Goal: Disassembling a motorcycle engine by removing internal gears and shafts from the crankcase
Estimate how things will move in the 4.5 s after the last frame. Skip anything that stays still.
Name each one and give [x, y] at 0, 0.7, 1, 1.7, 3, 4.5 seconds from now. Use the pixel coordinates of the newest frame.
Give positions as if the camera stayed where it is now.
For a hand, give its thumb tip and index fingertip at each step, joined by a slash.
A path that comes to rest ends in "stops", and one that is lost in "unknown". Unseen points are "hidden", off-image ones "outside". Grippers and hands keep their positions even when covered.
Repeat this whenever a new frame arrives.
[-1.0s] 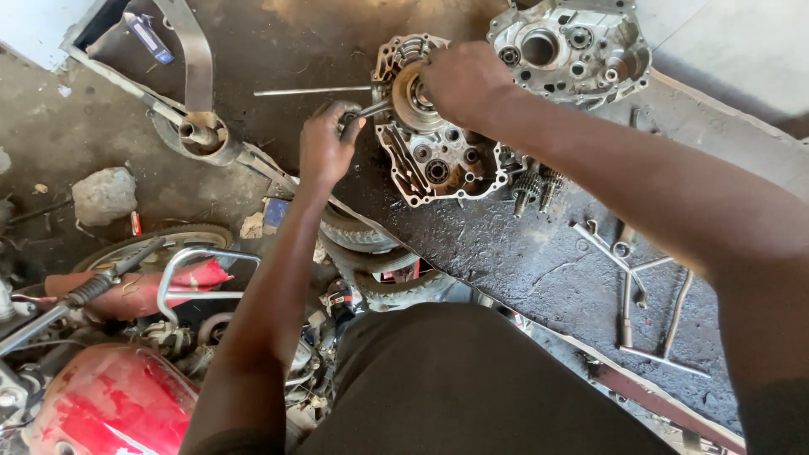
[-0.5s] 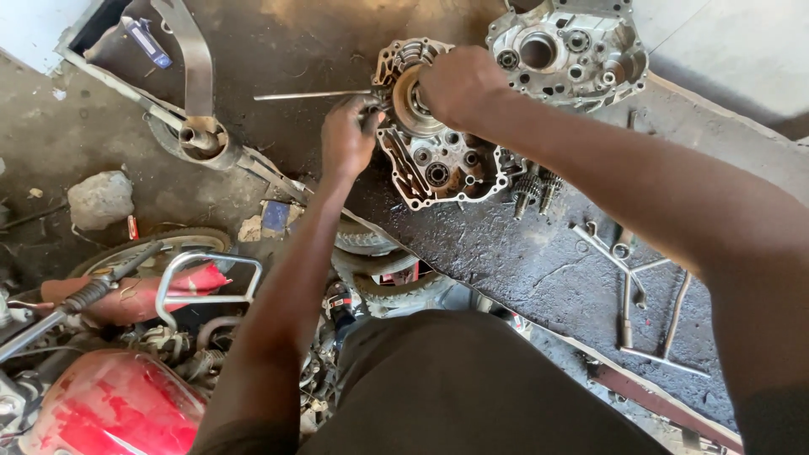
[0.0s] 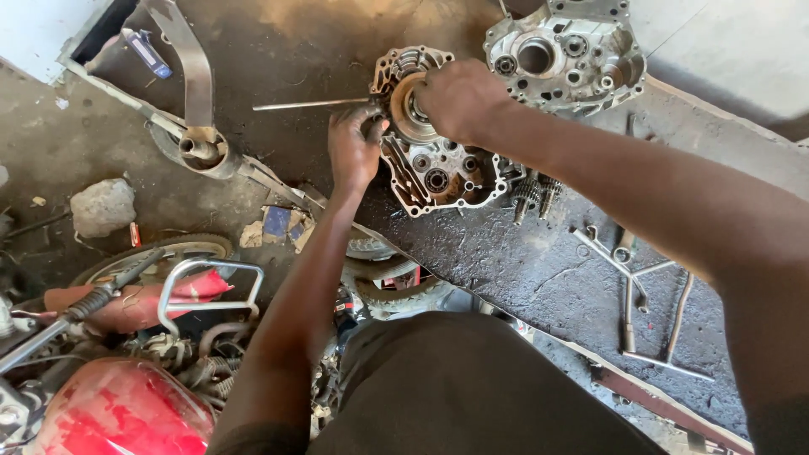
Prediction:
crankshaft with connecting rod: [412, 106] [415, 105] [419, 102] [424, 103] [429, 98] [442, 109]
oil-stained crankcase half with long stud: [437, 144] [439, 142] [442, 140] [444, 138] [447, 135] [454, 145]
left hand: [387, 124]/[380, 110] [360, 127]/[357, 113] [370, 129]/[365, 117] [386, 117]/[387, 104] [370, 110]/[372, 96] [418, 112]/[419, 106]
right hand: [457, 109]/[443, 104] [464, 106]/[427, 69] [448, 88]/[466, 108] [450, 92]/[439, 84] [461, 95]/[464, 105] [453, 103]/[465, 102]

